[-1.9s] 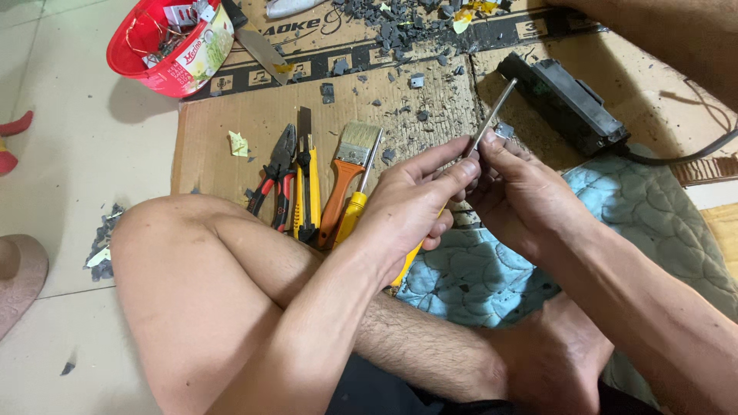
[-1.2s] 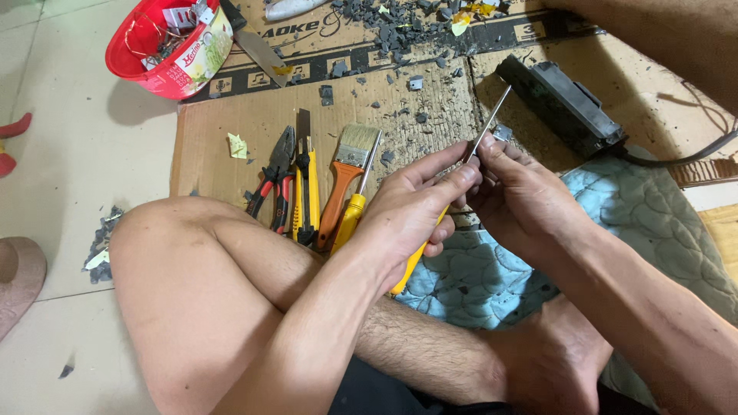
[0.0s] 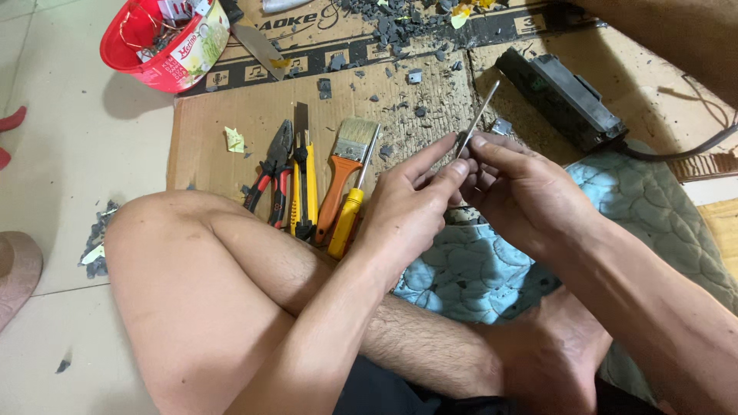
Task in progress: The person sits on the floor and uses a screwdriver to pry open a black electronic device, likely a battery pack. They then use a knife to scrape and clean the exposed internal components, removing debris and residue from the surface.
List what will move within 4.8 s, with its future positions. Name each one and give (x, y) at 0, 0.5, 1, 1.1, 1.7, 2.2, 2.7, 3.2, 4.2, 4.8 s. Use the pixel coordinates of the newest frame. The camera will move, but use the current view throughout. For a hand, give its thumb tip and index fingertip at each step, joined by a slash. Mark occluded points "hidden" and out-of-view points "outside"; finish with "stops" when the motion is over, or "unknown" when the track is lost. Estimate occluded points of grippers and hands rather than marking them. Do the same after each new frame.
left hand: (457, 165)/(446, 137) (471, 162)/(461, 132) (475, 163)/(466, 135) (470, 164)/(464, 138) (474, 156)/(466, 136) (461, 149)/(447, 139) (459, 151)/(460, 142) (463, 159)/(464, 141) (458, 178)/(441, 137) (461, 172)/(452, 131)
right hand: (475, 138)/(468, 139) (477, 144)/(475, 150) (478, 145)/(478, 152) (477, 142)/(478, 151) (473, 131)/(467, 134) (461, 138)/(455, 133) (474, 134)/(469, 128) (469, 134)/(464, 129) (469, 137)/(458, 134) (474, 142)/(477, 138)

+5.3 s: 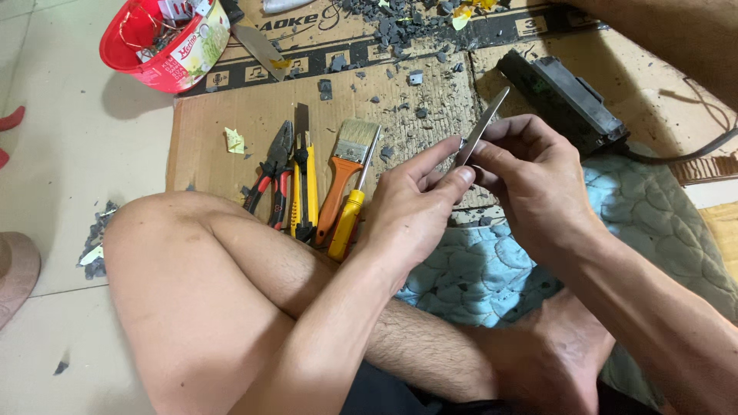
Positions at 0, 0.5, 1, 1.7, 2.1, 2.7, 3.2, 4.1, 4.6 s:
yellow-handled knife: (446, 179) (443, 173) (447, 178) (379, 194) (379, 194) (378, 195) (371, 196) (398, 181) (399, 180)
small dark electronic component: (466, 145) (467, 143) (475, 141) (482, 142) (482, 140) (483, 139) (479, 147) (453, 160) (444, 168)
left hand: (468, 173)/(456, 137) (457, 164)/(442, 124) (465, 170)/(466, 135) (440, 155)/(402, 194) (438, 155)/(405, 193) (439, 158)/(402, 195) (437, 166)/(407, 181) (445, 156)/(440, 165) (437, 162)/(418, 180)
right hand: (473, 144)/(490, 135) (477, 144)/(489, 133) (485, 137)/(486, 133) (490, 133)/(496, 134) (492, 130)/(495, 132) (493, 127)/(498, 133) (488, 135)/(488, 139) (461, 160)/(453, 146) (451, 167)/(441, 165)

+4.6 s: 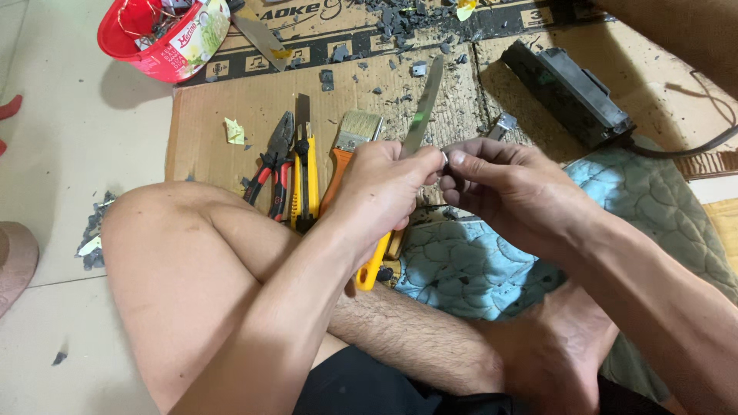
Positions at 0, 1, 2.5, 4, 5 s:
yellow-handled knife: (401, 172) (359, 159) (430, 176) (319, 157) (335, 132)
small dark electronic component: (446, 160) (454, 149) (458, 146) hidden hidden
left hand: (440, 153)/(420, 172) (390, 134)/(385, 123) (455, 162)/(451, 130) (357, 129)/(352, 142) (389, 144)/(372, 123)
right hand: (453, 160)/(444, 158) (461, 152)/(458, 153) (469, 146)/(473, 148) (449, 172)/(446, 180) (564, 76)/(576, 77)

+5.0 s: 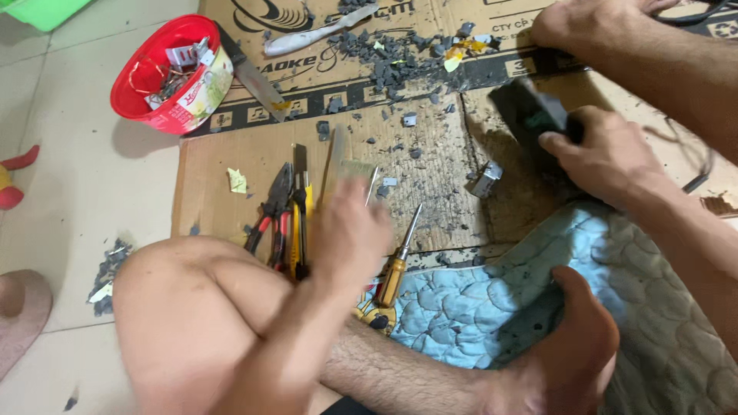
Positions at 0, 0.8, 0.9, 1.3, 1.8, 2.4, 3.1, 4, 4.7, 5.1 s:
black electronic device with cable: (549, 136) (454, 220) (451, 221) (450, 220) (451, 220) (449, 219) (456, 216) (450, 223) stops
amber-handled screwdriver: (400, 257) (390, 246) (393, 249) (393, 249) (403, 236) (404, 231) (417, 221) (411, 239) stops
left hand: (381, 201)/(366, 179) (403, 250)/(406, 239) (407, 242)/(412, 229) (412, 237)/(421, 234) (422, 218)/(427, 213) (421, 218)/(430, 212) (439, 213)/(445, 207) (419, 243)/(429, 228) (421, 226)/(431, 218) (432, 236)/(444, 232)
right hand: (546, 137)/(558, 134) (425, 250)/(471, 207) (429, 262)/(468, 208) (433, 257)/(470, 199) (429, 252)/(468, 204) (432, 253)/(470, 201) (439, 253)/(470, 201) (450, 261)/(469, 207) stops

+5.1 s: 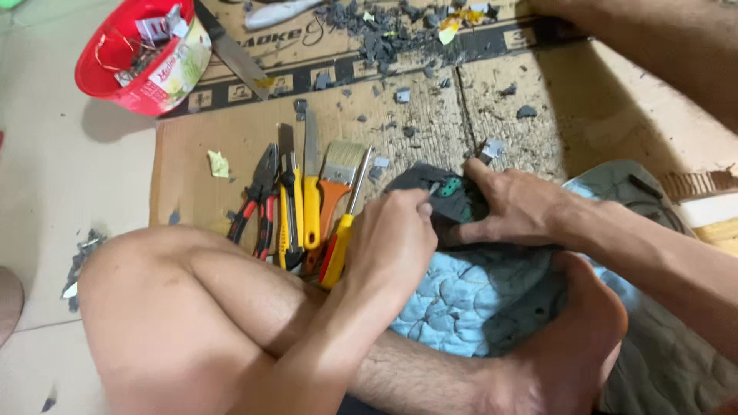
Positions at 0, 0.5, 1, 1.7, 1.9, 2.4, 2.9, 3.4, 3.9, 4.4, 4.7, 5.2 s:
amber-handled screwdriver: (406, 214) (421, 201) (418, 204) (422, 211) (427, 212) (423, 216) (421, 211) (415, 219) (417, 214) (414, 204) (425, 205) (415, 209)
left hand: (429, 213)/(441, 209) (443, 183)/(444, 182) (440, 196)/(446, 193) (442, 199)/(447, 197) (444, 203)/(444, 199) (448, 210)/(447, 207) (437, 204)/(438, 196) (435, 210)/(437, 204) (442, 210)/(431, 192) (429, 194)/(437, 188) (438, 186)/(438, 180) (428, 202)/(425, 189)
right hand: (445, 243)/(466, 185) (446, 243)/(471, 187) (443, 240)/(467, 185) (439, 239)/(466, 181) (440, 242)/(470, 187) (441, 239)/(469, 183) (440, 237)/(468, 181) (438, 238)/(468, 183) (435, 233)/(466, 177) (434, 223)/(469, 177) (440, 217)/(468, 176) (432, 209)/(472, 175)

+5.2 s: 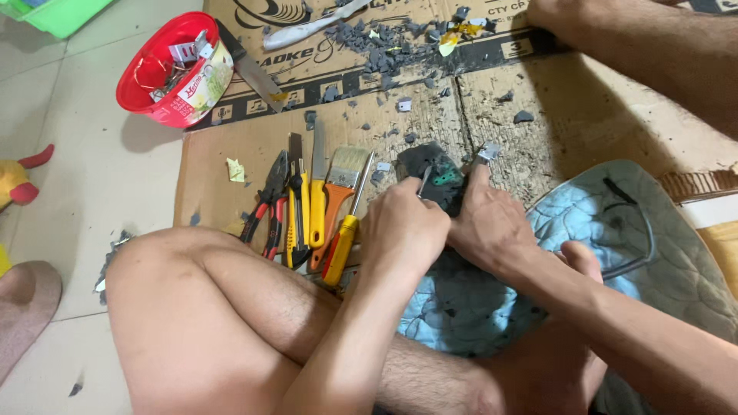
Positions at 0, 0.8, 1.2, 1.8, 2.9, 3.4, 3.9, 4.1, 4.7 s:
amber-handled screwdriver: (411, 207) (428, 204) (433, 197) (415, 193) (412, 200) (398, 218) (409, 206) (405, 206) (407, 196)
left hand: (421, 199)/(422, 190) (446, 204)/(444, 199) (443, 202)/(444, 209) (442, 194)/(452, 201) (438, 205)/(430, 202) (424, 196)/(417, 210) (423, 197)/(416, 205) (432, 201)/(423, 204) (431, 188)/(420, 190)
right hand: (430, 210)/(471, 178) (441, 222)/(462, 225) (442, 206)/(464, 225) (424, 196)/(460, 226) (428, 198)/(455, 231) (427, 197)/(461, 221) (426, 192)/(455, 223) (424, 191)/(458, 219) (430, 197)/(459, 223)

